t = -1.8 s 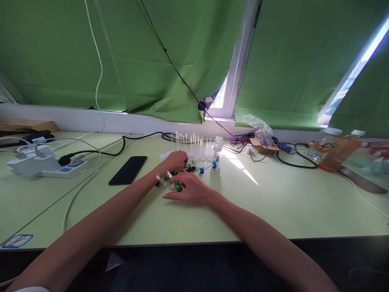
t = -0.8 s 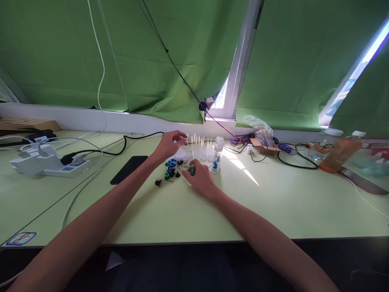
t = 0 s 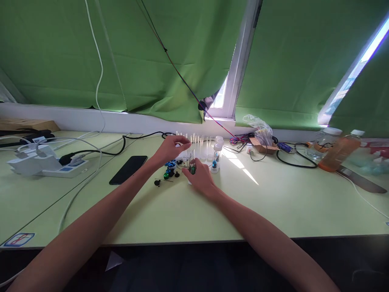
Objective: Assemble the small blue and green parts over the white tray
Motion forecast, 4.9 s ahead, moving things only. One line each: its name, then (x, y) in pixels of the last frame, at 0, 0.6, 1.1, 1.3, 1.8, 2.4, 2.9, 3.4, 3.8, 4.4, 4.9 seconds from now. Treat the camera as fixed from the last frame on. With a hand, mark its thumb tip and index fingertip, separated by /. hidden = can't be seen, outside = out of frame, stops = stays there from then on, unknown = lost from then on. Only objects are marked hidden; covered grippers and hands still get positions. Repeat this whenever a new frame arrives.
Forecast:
clear vial with green needle tip: (192, 167) (192, 167) (193, 168) (192, 168) (194, 164) (196, 154) (195, 159) (200, 158) (204, 154) (206, 156) (206, 155)
clear vial with blue needle tip: (215, 161) (215, 161) (215, 161) (215, 161) (215, 161) (216, 161) (219, 163) (227, 162) (230, 162) (230, 158) (228, 159)
left hand: (192, 144)/(191, 146) (197, 150)/(190, 159) (199, 155)/(189, 162) (194, 156)/(191, 159) (191, 155)/(194, 155) (193, 141)/(192, 140) (198, 141)/(197, 144) (199, 138)/(199, 143) (206, 136)/(204, 140) (214, 142)/(210, 141) (211, 141)/(212, 139)
right hand: (183, 169)/(189, 165) (185, 170)/(188, 168) (187, 172)/(189, 170) (187, 172)/(189, 170) (186, 168)/(189, 165) (215, 146)/(224, 142) (232, 140)/(226, 142) (240, 134)/(234, 137) (246, 136)/(238, 140) (240, 138)/(235, 140) (234, 138)/(231, 143)

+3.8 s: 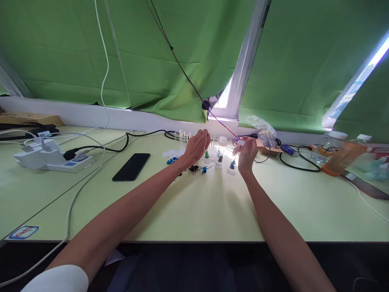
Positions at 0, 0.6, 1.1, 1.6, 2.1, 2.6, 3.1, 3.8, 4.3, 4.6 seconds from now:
clear vial with blue needle tip: (233, 162) (233, 159) (231, 160) (232, 160) (230, 157) (211, 167) (206, 168) (208, 165) stops
left hand: (210, 135)/(208, 140) (218, 142)/(213, 140) (214, 141)/(215, 139) (212, 145)/(213, 137) (213, 148)/(214, 139) (210, 153)/(210, 152) (199, 150)/(193, 160) (188, 152)/(185, 158) (189, 172)/(189, 177) (188, 172)/(189, 177)
right hand: (251, 137)/(242, 140) (244, 139)/(239, 140) (238, 138)/(235, 143) (245, 137)/(231, 147) (242, 134)/(230, 143) (214, 147)/(204, 156) (199, 176)/(202, 174) (200, 164)/(205, 164) stops

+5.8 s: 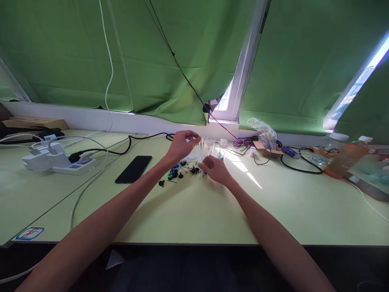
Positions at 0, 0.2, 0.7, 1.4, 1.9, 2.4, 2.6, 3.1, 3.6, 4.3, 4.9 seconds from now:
clear vial with blue needle tip: (208, 163) (209, 163) (209, 163) (208, 165) (205, 167) (202, 166) (202, 167) (201, 167) (202, 167) (233, 154) (241, 151)
left hand: (201, 138)/(200, 141) (204, 143)/(202, 146) (202, 140)/(202, 146) (209, 148)/(205, 157) (204, 153)/(203, 160) (202, 150)/(202, 160) (201, 150)/(201, 161) (200, 154)/(196, 161) (201, 154)/(199, 161) (225, 129)/(221, 133) (227, 143)/(226, 137)
right hand: (199, 164)/(206, 167) (200, 162)/(205, 165) (200, 162)/(205, 164) (200, 165)/(206, 166) (199, 170)/(202, 169) (197, 169)/(202, 171) (196, 169)/(201, 172) (196, 170)/(199, 171) (197, 170)/(201, 172) (227, 146)/(230, 149) (235, 146)/(236, 152)

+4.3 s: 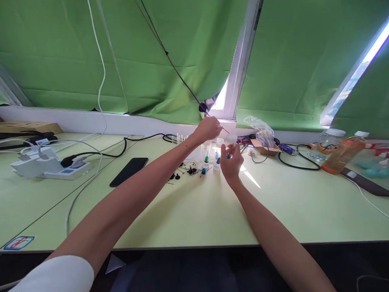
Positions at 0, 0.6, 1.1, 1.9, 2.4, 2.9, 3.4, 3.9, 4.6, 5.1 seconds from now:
clear vial with blue needle tip: (229, 154) (237, 150) (240, 151) (228, 158) (226, 159) stops
left hand: (222, 128)/(217, 133) (224, 143)/(223, 137) (229, 132)/(226, 132) (228, 140)/(226, 137) unknown
right hand: (224, 145)/(227, 148) (232, 145)/(234, 151) (238, 147)/(237, 153) (227, 149)/(226, 150) (226, 153)/(224, 149) unknown

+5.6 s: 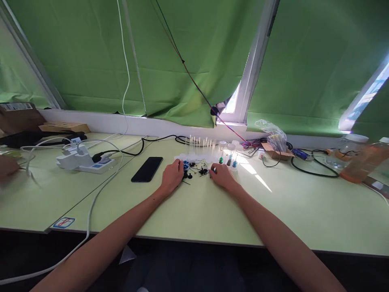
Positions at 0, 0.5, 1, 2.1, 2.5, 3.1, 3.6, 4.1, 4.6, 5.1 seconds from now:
bunch of blue needle tips: (185, 165) (196, 163) hidden (200, 165) stops
left hand: (182, 162)/(182, 167) (192, 159)/(191, 162) (201, 163)/(201, 163) (203, 166)/(203, 165) (205, 166)/(205, 162) (207, 168)/(206, 165) stops
right hand: (211, 170)/(211, 172) (211, 172)/(210, 171) (211, 162)/(212, 166) (210, 167)/(209, 169) (210, 172)/(206, 169) (211, 173)/(207, 171) (205, 175)/(208, 176) (211, 176)/(211, 176) (216, 176)/(213, 176) (212, 173)/(212, 175)

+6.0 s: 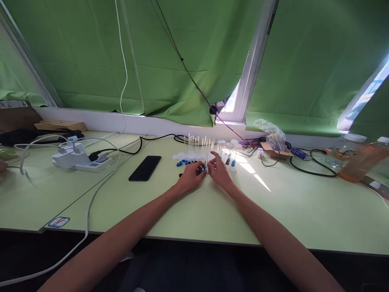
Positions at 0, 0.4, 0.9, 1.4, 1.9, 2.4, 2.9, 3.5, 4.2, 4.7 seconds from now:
left hand: (206, 171)/(206, 170) (207, 173)/(207, 173) (208, 173)/(207, 173) (209, 174)/(209, 173) (209, 172)/(207, 171) (207, 170)/(206, 169) (207, 170)/(206, 169) (204, 165)/(202, 163) (203, 164)/(201, 164) (205, 166)/(201, 166)
right hand: (209, 164)/(209, 153) (211, 162)/(211, 151) (211, 162)/(211, 152) (211, 162)/(210, 152) (211, 162)/(210, 152) (210, 161)/(212, 152) (209, 161)/(210, 153) (212, 163)/(209, 160) (214, 172)/(210, 170) (213, 170)/(213, 171)

